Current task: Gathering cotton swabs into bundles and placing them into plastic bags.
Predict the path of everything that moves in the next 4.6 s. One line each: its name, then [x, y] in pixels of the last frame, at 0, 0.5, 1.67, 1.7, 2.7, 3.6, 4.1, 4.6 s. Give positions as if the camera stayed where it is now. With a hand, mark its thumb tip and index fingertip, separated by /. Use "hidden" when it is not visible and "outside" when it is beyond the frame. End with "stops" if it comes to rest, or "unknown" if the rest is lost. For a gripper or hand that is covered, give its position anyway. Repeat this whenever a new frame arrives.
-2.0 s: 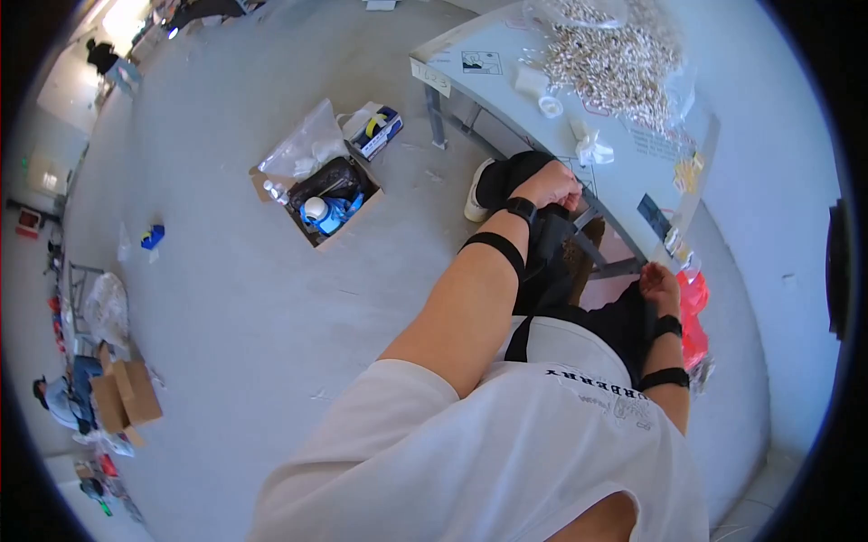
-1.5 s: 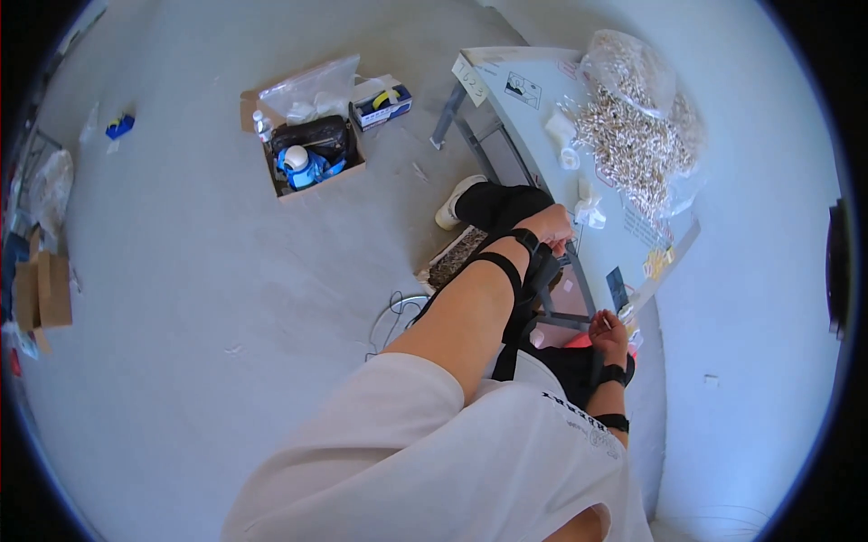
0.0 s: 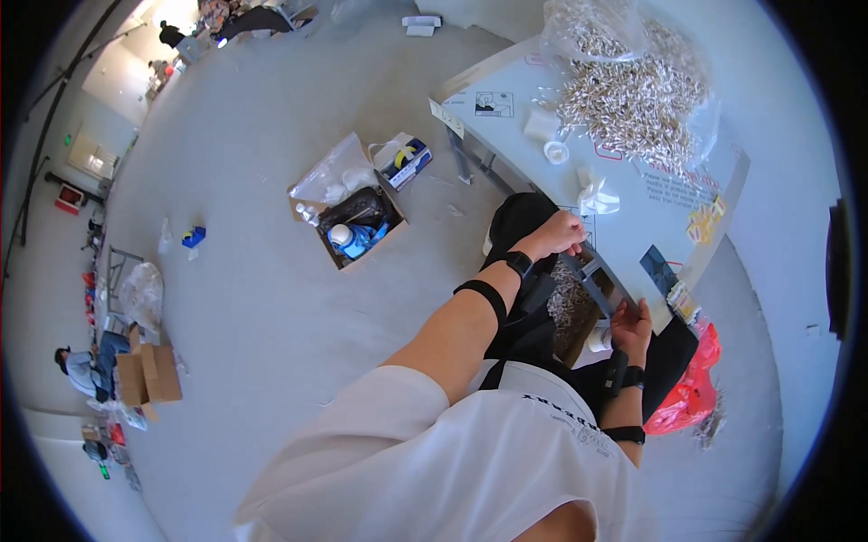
right hand: [642, 298]/[631, 297] [634, 295]/[625, 297] [635, 295]/[624, 296] [635, 295]/[624, 295] [640, 294]/[632, 288] [639, 296]/[633, 290] [638, 295]/[632, 290] [624, 285]/[615, 289]

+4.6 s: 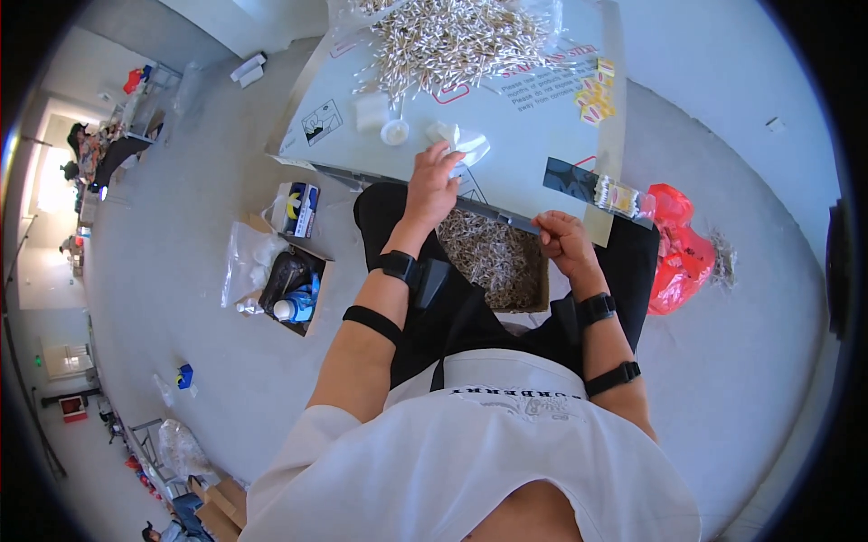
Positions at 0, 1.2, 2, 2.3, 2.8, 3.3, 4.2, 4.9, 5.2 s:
white tissue: [462, 144] [466, 131] [470, 143] [484, 120] [492, 127] [526, 79] [521, 211] [554, 136] [551, 108]
left hand: [457, 178]/[461, 158] [463, 163]/[468, 140] [472, 170]/[470, 150] [490, 147]/[486, 119] [493, 154]/[493, 128] [535, 101]/[531, 75] [503, 233]/[534, 226] [546, 165]/[557, 144] [553, 135]/[554, 109]
right hand: [542, 214]/[535, 222] [489, 169]/[493, 148] [516, 188]/[516, 180] [539, 186]/[539, 181] [537, 186]/[537, 184] [534, 188]/[534, 182] [613, 169]/[612, 166] [614, 144]/[613, 144] [595, 161]/[594, 163]

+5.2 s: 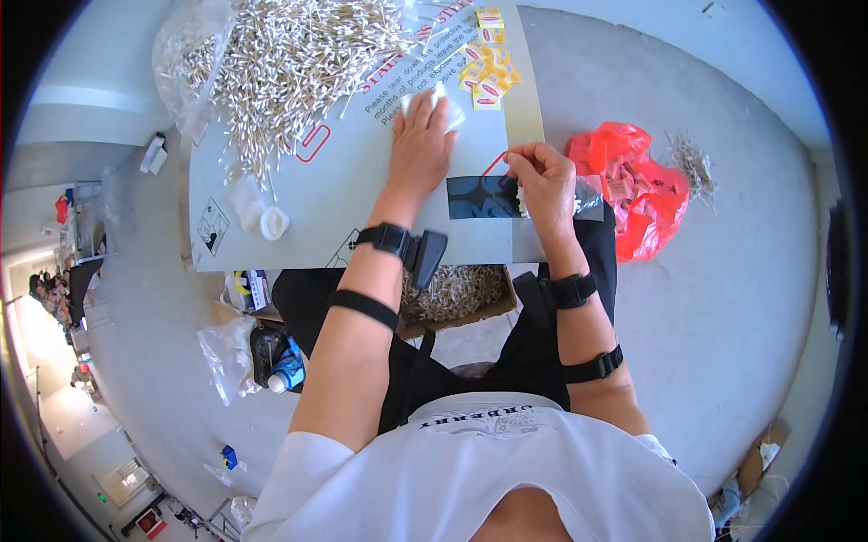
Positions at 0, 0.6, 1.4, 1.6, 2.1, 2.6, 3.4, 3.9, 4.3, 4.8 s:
white tissue: [435, 107] [468, 225] [525, 240] [476, 240] [250, 252] [215, 201] [211, 211] stops
left hand: [453, 134]/[444, 100] [452, 244]/[480, 221] [516, 271]/[535, 243] [470, 265]/[487, 242] [265, 264]/[261, 251] [235, 202]/[209, 197] [311, 112]/[310, 91] [370, 158]/[367, 131] [384, 159]/[365, 128] [382, 169]/[372, 149]
right hand: [512, 156]/[511, 156] [522, 184]/[521, 184] [577, 184]/[574, 183] [565, 192]/[561, 188] [517, 197]/[512, 198] [492, 208]/[490, 209] [457, 207]/[459, 206] [453, 195]/[454, 188] [426, 138]/[437, 105] [446, 170]/[444, 160]

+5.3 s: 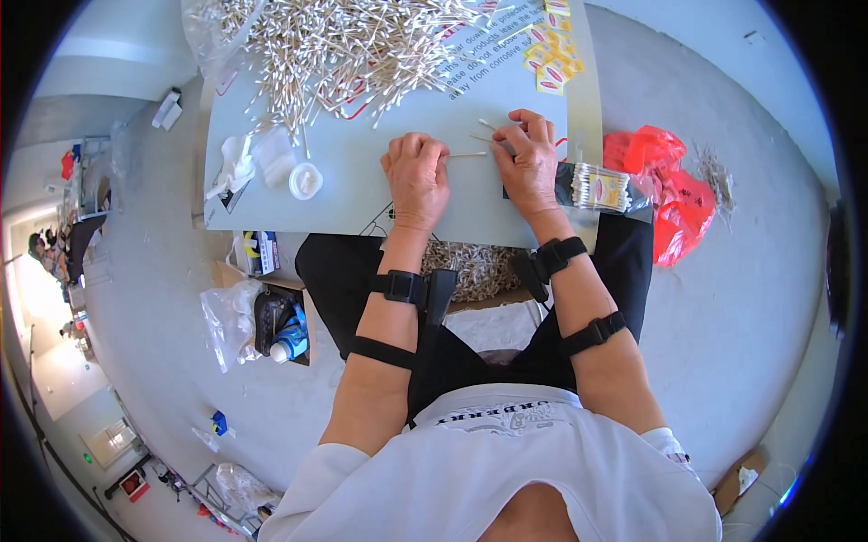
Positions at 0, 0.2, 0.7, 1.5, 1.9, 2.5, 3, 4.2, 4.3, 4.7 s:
small bunch of cotton swabs: [496, 137] [502, 136] [473, 156] [471, 165] stops
left hand: [440, 158]/[444, 153] [421, 155]/[424, 147] [426, 135]/[412, 111] [398, 124]/[388, 100] [392, 98]/[394, 87] [382, 91]/[388, 78] [392, 90]/[385, 94] [397, 63]/[395, 64] [383, 47]/[381, 53] [395, 113]/[404, 113]
right hand: [502, 149]/[502, 139] [511, 168]/[517, 165] [489, 155]/[496, 141] [488, 169]/[490, 164] [486, 173]/[491, 164] [484, 176]/[489, 165] [484, 172]/[490, 165] stops

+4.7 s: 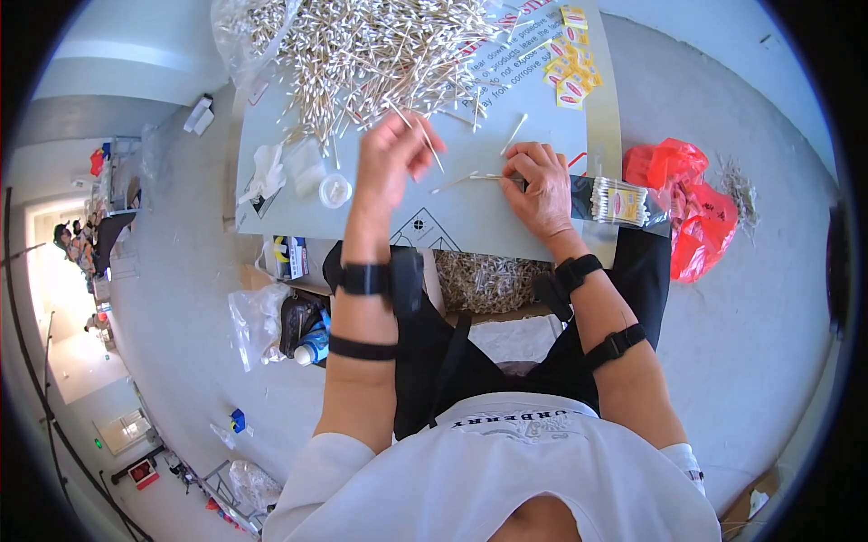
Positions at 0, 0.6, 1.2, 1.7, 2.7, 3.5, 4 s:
small bunch of cotton swabs: [494, 179] [495, 179] [495, 179] [497, 183] [506, 178] [505, 181] [514, 191]
left hand: [424, 128]/[432, 128] [428, 146]/[416, 146] [431, 168]/[426, 167] [451, 176]/[449, 168] [494, 196]/[490, 153] [490, 187]/[481, 147] [498, 209]/[497, 174]

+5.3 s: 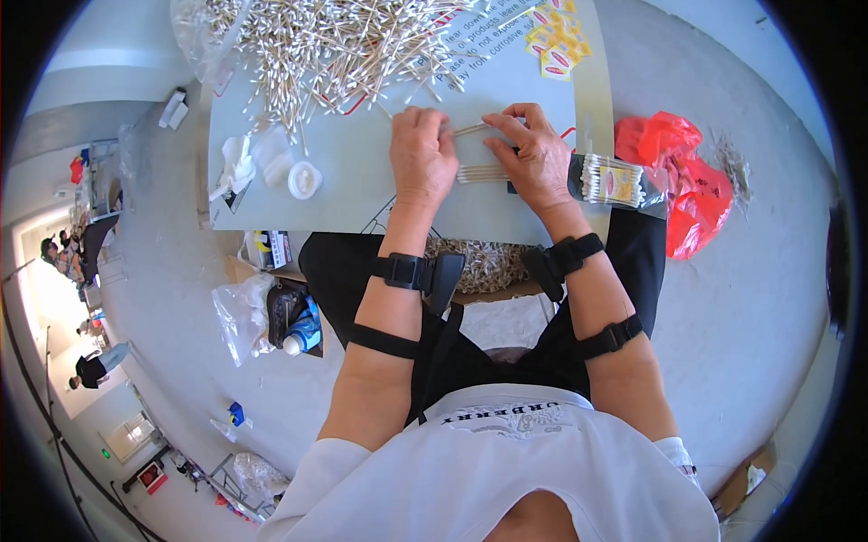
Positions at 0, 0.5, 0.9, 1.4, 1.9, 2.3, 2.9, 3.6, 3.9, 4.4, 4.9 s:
small bunch of cotton swabs: [471, 129] [468, 138] [467, 139] [467, 140] [473, 138] [467, 133] [500, 126] [466, 126] [468, 126] [494, 132] [496, 147]
left hand: [449, 133]/[445, 123] [421, 129]/[422, 122] [419, 90]/[429, 79] [447, 72]/[453, 74] [451, 106]/[452, 107] [443, 97]/[437, 96] [460, 75]/[456, 78] [433, 126]/[436, 121] [452, 140]/[446, 125] [503, 166]/[474, 114] [452, 113]/[429, 70]
right hand: [493, 144]/[490, 122] [495, 140]/[494, 133] [494, 142]/[495, 135] [495, 143]/[496, 134] [499, 143]/[496, 128] [501, 140]/[499, 128] [515, 131]/[513, 119] [510, 133]/[507, 123] [509, 135]/[506, 121] [533, 116]/[530, 108] [476, 71]/[486, 51]

